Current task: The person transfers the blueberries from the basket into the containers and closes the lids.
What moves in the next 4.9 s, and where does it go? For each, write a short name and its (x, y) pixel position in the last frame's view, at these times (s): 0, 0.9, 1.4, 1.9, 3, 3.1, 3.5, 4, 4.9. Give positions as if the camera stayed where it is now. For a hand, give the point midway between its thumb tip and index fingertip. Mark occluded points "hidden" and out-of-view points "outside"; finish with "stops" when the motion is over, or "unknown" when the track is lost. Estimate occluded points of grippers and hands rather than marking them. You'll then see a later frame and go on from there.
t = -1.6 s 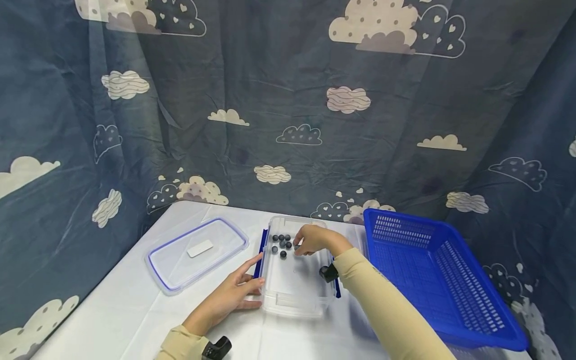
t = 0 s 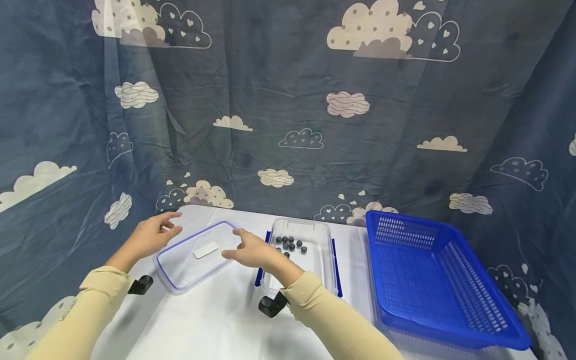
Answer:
clear plastic lid with blue rim: (203, 255) (203, 255) (203, 256) (202, 259) (207, 241) (210, 236) (236, 220) (277, 223) (308, 217)
left hand: (193, 222) (175, 242) (172, 245) (174, 249) (176, 247) (180, 243) (203, 230) (241, 234) (266, 217)
right hand: (237, 241) (227, 259) (231, 261) (233, 263) (238, 241) (244, 237) (280, 222) (325, 224) (361, 217)

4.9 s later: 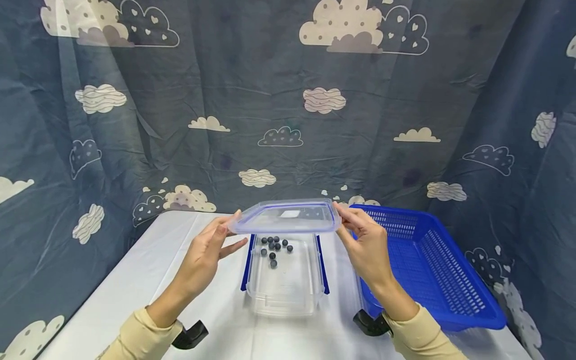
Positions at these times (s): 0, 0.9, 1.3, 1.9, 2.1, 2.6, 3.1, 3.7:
clear plastic lid with blue rim: (287, 216) (290, 217) (287, 222) (285, 246) (284, 250) (285, 254) (283, 256) hidden
left hand: (244, 219) (259, 217) (260, 223) (263, 245) (262, 250) stops
right hand: (340, 213) (339, 211) (334, 214) (323, 241) (322, 246) (323, 251) (321, 254) unknown

